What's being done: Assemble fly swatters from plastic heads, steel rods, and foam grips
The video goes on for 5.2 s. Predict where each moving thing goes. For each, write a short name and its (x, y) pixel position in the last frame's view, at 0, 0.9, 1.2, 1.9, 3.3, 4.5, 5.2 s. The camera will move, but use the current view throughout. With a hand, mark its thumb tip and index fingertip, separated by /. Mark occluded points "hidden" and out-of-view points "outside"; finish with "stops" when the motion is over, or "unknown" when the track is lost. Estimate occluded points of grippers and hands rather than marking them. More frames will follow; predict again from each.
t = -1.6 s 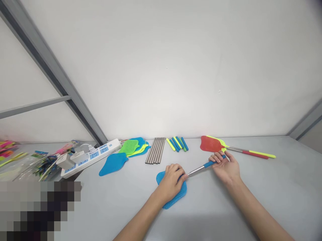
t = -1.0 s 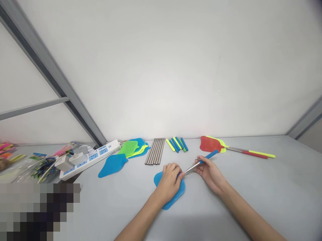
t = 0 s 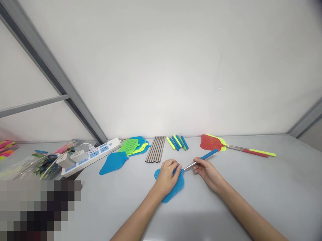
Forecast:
assembled blue fly swatter: (187, 168) (188, 168) (193, 164) (190, 159) (188, 160) (225, 146) (233, 149)
left hand: (181, 167)/(183, 169) (178, 165)/(180, 164) (176, 165)/(176, 157) (170, 160)/(173, 157) (168, 159)/(170, 156) (167, 160)/(168, 159) (155, 158)/(153, 153)
right hand: (196, 159)/(196, 161) (197, 158)/(197, 160) (204, 155)/(203, 156) (200, 156)/(198, 156) (199, 157)/(195, 157) (233, 150)/(233, 149) (240, 144)/(243, 143)

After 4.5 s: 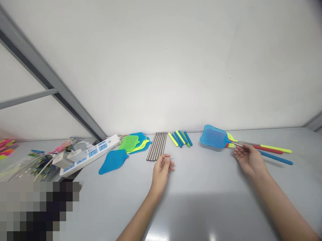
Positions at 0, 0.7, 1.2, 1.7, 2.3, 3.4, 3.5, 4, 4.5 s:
assembled blue fly swatter: (234, 143) (244, 145) (246, 150) stops
blue plastic swatter head: (113, 161) (113, 161) (113, 161) (113, 161) (114, 160) (177, 163) (180, 161) (184, 159) (186, 159)
left hand: (170, 159)/(171, 157) (157, 157)/(155, 151) (150, 155)/(150, 150) (129, 156)/(123, 152) (116, 151)/(117, 147) (163, 155)/(165, 155) (155, 152)/(158, 150) (149, 154)/(149, 156) (149, 155)/(148, 159)
right hand: (243, 146)/(243, 145) (252, 140)/(255, 139) (198, 145)/(195, 145) (198, 145)/(195, 144) (198, 145)/(194, 144) (186, 155)/(183, 150) (189, 152)/(186, 147) (192, 154)/(192, 141) (193, 154)/(192, 141)

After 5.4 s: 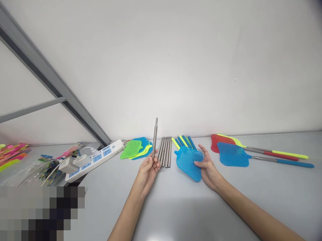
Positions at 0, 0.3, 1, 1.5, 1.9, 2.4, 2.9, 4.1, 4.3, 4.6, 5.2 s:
blue plastic swatter head: (190, 163) (189, 165) (191, 183) (188, 188) (184, 193) (186, 199) (186, 196) (164, 155) (157, 159) (161, 158) (161, 157)
steel rod: (155, 140) (166, 146) (185, 160) (192, 161) (193, 161) (198, 161) (200, 161) (208, 158) (205, 154) (205, 154) (203, 157)
left hand: (154, 157)/(157, 152) (165, 163)/(170, 160) (184, 181)/(184, 179) (180, 175)/(183, 170) (180, 177)/(181, 170) (189, 194)/(187, 179) (185, 187)/(179, 181) (162, 161)/(162, 157) (162, 161)/(162, 157) (167, 162)/(167, 160) (167, 162)/(168, 160)
right hand: (196, 163)/(200, 145) (194, 163)/(195, 147) (193, 159)/(185, 163) (191, 160)/(187, 165) (194, 154)/(192, 161) (197, 152)/(190, 157) (198, 153)/(189, 154) (204, 158)/(198, 153) (205, 153)/(198, 153) stops

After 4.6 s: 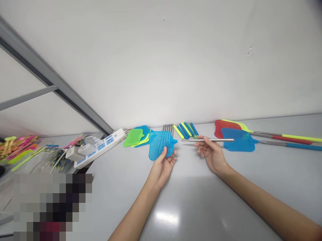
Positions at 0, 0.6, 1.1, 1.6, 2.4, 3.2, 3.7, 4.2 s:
blue plastic swatter head: (162, 145) (162, 144) (162, 145) (163, 145) (168, 148) (179, 170) (182, 175) (183, 174)
steel rod: (208, 140) (206, 143) (205, 143) (206, 143) (212, 146) (217, 146) (219, 146) (220, 147)
left hand: (168, 148)/(169, 147) (168, 148)/(169, 147) (169, 148)/(170, 148) (171, 150)/(171, 143) (177, 153)/(180, 149) (178, 156)/(180, 157) (180, 162)/(181, 162) (181, 161)/(182, 161)
right hand: (206, 139)/(198, 137) (206, 140)/(197, 139) (205, 141)/(197, 141) (204, 141)/(197, 140) (207, 136)/(200, 145) (209, 137)/(210, 150) (209, 138)/(211, 152) (209, 139)/(212, 153)

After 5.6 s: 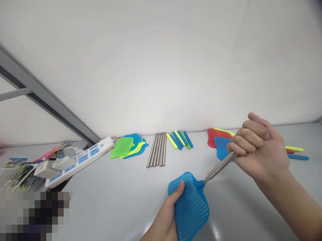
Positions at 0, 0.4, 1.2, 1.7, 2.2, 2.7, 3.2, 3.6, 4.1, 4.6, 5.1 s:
blue plastic swatter head: (189, 204) (189, 204) (187, 199) (192, 200) (182, 195) (175, 194) (178, 194) (160, 176) stops
steel rod: (233, 155) (232, 155) (230, 148) (243, 152) (230, 152) (225, 151) (226, 151) (191, 130) (179, 123) (179, 126) (181, 127)
blue foam grip: (189, 139) (189, 139) (189, 139) (189, 139) (189, 139) (189, 139) (189, 139) (189, 139) (189, 139) (189, 134) (199, 131)
left hand: (182, 183)/(197, 189) (182, 183)/(196, 189) (178, 179)/(193, 181) (179, 181)/(195, 182) (176, 178)/(185, 176) (172, 177)/(174, 175) (175, 179)/(178, 175) (154, 165)/(158, 159) (155, 164)/(160, 160) (156, 163)/(158, 158) (158, 164)/(161, 160)
right hand: (252, 118)/(262, 141) (251, 119)/(261, 142) (250, 119)/(259, 136) (292, 109)/(290, 136) (246, 115)/(249, 133) (242, 117)/(244, 131) (243, 119)/(243, 133) (217, 127)/(205, 125) (199, 142)/(190, 138) (203, 138)/(196, 132) (215, 128)/(205, 122)

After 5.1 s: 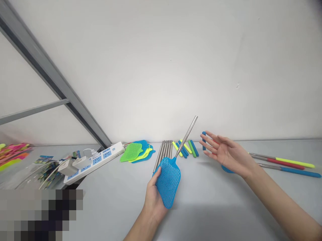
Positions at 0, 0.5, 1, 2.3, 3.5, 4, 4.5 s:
steel rod: (187, 136) (188, 138) (187, 138) (190, 142) (196, 146) (200, 149) (198, 147)
blue foam grip: (204, 141) (191, 148) (192, 147) (219, 130) (219, 133) (226, 134) (225, 134)
right hand: (219, 138)/(209, 132) (211, 145)/(202, 141) (206, 147)/(200, 142) (229, 128)/(232, 126) (224, 134)/(228, 130) (227, 132)/(232, 130) (226, 132)/(229, 129)

